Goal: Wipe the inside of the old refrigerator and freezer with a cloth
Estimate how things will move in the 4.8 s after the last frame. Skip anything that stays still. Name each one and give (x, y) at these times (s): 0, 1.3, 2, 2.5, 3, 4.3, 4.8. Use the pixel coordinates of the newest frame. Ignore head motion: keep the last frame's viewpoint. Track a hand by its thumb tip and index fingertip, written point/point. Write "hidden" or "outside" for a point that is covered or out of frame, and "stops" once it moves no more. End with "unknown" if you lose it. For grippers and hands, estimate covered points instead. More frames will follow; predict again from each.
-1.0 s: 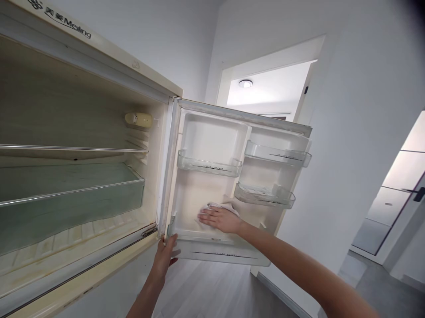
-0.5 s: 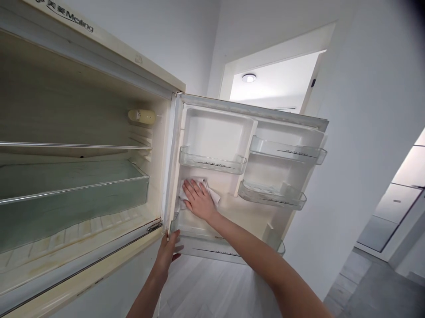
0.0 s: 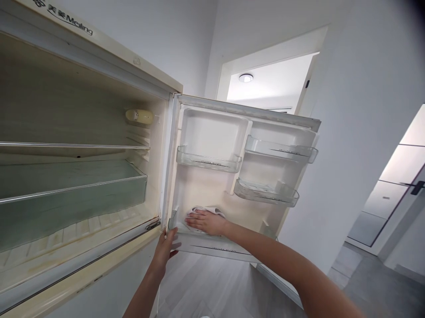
white cleaning cloth: (205, 217) (264, 211) (251, 240) (222, 239) (182, 234) (261, 245) (200, 244)
right hand: (199, 229)/(187, 225) (268, 217)/(261, 208) (251, 234)/(249, 238) (221, 234)/(218, 234) (181, 228)/(180, 230) (247, 235)/(254, 245) (196, 253)/(204, 249)

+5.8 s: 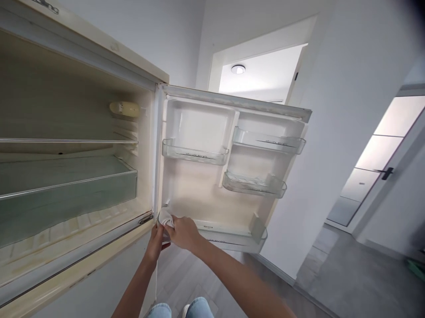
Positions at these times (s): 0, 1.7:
white cleaning cloth: (166, 220) (281, 243)
right hand: (164, 223)/(170, 224) (279, 248)/(272, 246)

